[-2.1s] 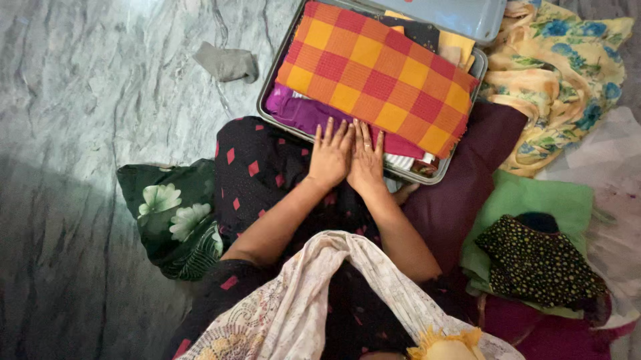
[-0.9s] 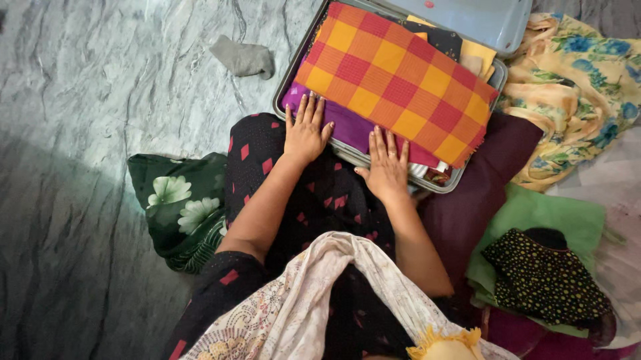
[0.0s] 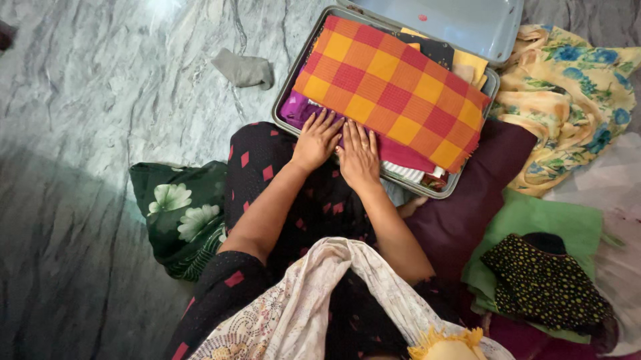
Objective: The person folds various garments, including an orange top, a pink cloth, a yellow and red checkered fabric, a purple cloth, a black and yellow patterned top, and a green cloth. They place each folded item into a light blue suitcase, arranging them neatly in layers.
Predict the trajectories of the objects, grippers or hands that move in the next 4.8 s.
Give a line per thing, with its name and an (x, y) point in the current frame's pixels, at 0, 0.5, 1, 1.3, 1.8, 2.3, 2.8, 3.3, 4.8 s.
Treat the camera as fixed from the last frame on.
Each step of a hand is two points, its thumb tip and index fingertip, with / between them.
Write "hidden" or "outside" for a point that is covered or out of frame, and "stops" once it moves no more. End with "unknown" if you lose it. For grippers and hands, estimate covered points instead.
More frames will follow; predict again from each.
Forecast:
left hand: (338, 138)/(340, 119) (342, 136)/(340, 118) (343, 138)/(341, 120) (344, 137)/(341, 119) (341, 139)/(338, 117) (310, 107)/(289, 88) (363, 160)/(366, 133) (303, 110)/(291, 85) (383, 63)/(369, 30)
right hand: (336, 148)/(346, 123) (344, 176)/(359, 140) (354, 181)/(366, 148) (350, 168)/(357, 149) (337, 149)/(347, 124) (339, 159)/(363, 130) (353, 160)/(364, 130) (348, 167)/(365, 130) (424, 78)/(454, 65)

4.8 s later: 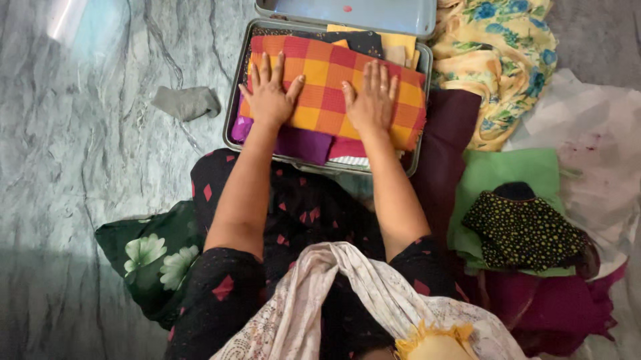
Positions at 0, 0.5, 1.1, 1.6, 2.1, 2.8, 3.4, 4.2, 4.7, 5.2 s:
left hand: (302, 79)/(281, 51) (300, 82)/(278, 57) (399, 113)/(392, 78) (335, 57)/(313, 39) (329, 69)/(319, 44) (335, 60)/(313, 41) (337, 61)/(313, 43) (335, 61)/(311, 42) (334, 61)/(311, 43) (330, 62)/(309, 42)
right hand: (345, 83)/(370, 64) (408, 110)/(412, 109) (408, 114)/(407, 117) (427, 109)/(426, 105) (292, 69)/(300, 55) (375, 95)/(396, 81) (411, 98)/(422, 85) (367, 98)/(388, 80) (397, 100)/(412, 104) (323, 90)/(339, 64)

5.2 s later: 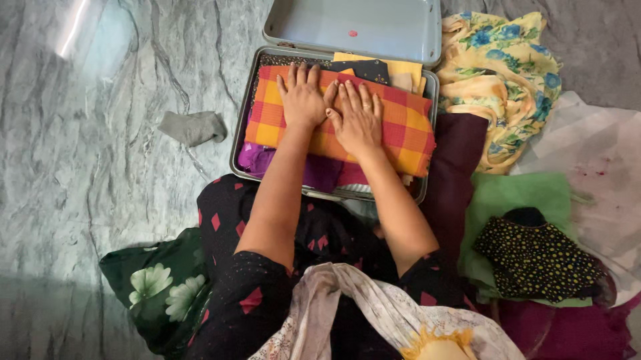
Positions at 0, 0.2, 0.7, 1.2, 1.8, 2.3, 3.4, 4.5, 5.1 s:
black top with yellow dots: (535, 257) (535, 257) (535, 257) (552, 255) (537, 258) (352, 318) (326, 260) (294, 255) (323, 261)
left hand: (335, 82)/(314, 63) (338, 82)/(315, 63) (334, 90)/(311, 63) (318, 192)/(302, 161) (319, 204)/(302, 174) (312, 212)/(340, 208) (322, 221)/(326, 213) (314, 218)/(353, 219) (299, 200)/(304, 191)
right hand: (329, 109)/(344, 83) (351, 111)/(372, 87) (390, 137)/(422, 120) (508, 255)/(555, 250) (532, 222)/(535, 220) (381, 297)/(370, 294) (389, 232)/(389, 220) (345, 249)/(349, 236) (448, 225)/(453, 221)

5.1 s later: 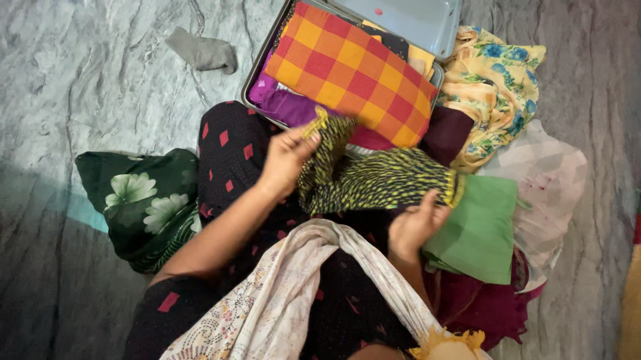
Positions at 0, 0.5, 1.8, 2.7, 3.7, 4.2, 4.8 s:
black top with yellow dots: (369, 175) (364, 166) (350, 187) (383, 214) (352, 99) (339, 189) (387, 99)
left hand: (318, 137)/(323, 130) (377, 183)/(387, 166) (390, 229)/(385, 185) (275, 170)/(284, 154) (289, 129)/(292, 117) (238, 141)/(244, 116) (386, 58)/(393, 42)
right hand: (434, 191)/(438, 189) (394, 192)/(410, 184) (413, 201)/(415, 190) (548, 240)/(564, 235) (429, 174)/(430, 156) (460, 184)/(470, 177) (418, 173)/(426, 167)

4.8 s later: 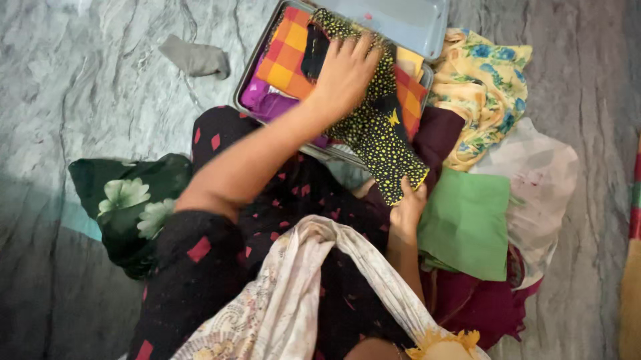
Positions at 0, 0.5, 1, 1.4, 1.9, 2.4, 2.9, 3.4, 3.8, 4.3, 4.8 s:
black top with yellow dots: (367, 108) (355, 104) (351, 103) (354, 101) (353, 101) (350, 104) (350, 104) (348, 108) (347, 110) (345, 86) (339, 84)
left hand: (360, 69)/(365, 53) (322, 131)/(320, 131) (313, 128)/(315, 126) (334, 136)/(329, 128) (323, 129)/(317, 117) (320, 126)/(320, 121) (310, 134)/(315, 138) (298, 141)/(294, 137) (294, 159)/(303, 135) (298, 151)/(299, 145) (302, 157)/(299, 146)
right hand: (406, 178)/(413, 172) (397, 185)/(408, 176) (403, 189)/(418, 178) (402, 189)/(416, 178) (401, 189)/(414, 179) (401, 189)/(414, 180) (406, 191)/(417, 190) (407, 202)/(411, 187) (418, 202)/(414, 188) (416, 91)/(418, 82) (323, 125)/(334, 101)

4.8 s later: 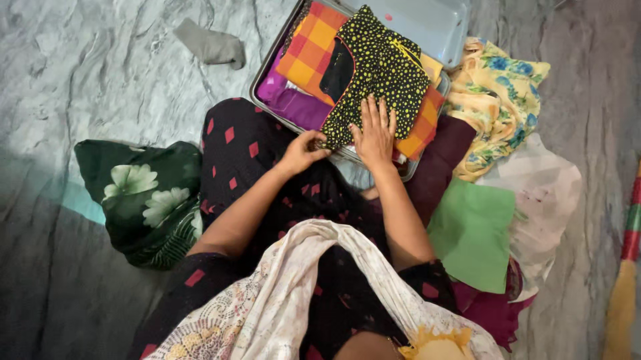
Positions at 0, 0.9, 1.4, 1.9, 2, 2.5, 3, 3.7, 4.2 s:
left hand: (327, 152)/(324, 141) (336, 158)/(325, 148) (336, 156)/(327, 152) (340, 158)/(333, 152) (341, 158)/(334, 152) (342, 155)/(334, 150) (383, 54)/(391, 41) (353, 55)/(353, 28) (336, 120)/(340, 87)
right hand: (353, 122)/(367, 99) (373, 74)/(393, 64) (352, 70)/(371, 51) (360, 61)/(373, 42) (362, 54)/(375, 38) (372, 40)/(379, 39) (398, 38)/(403, 25) (374, 77)/(394, 60) (384, 140)/(411, 115)

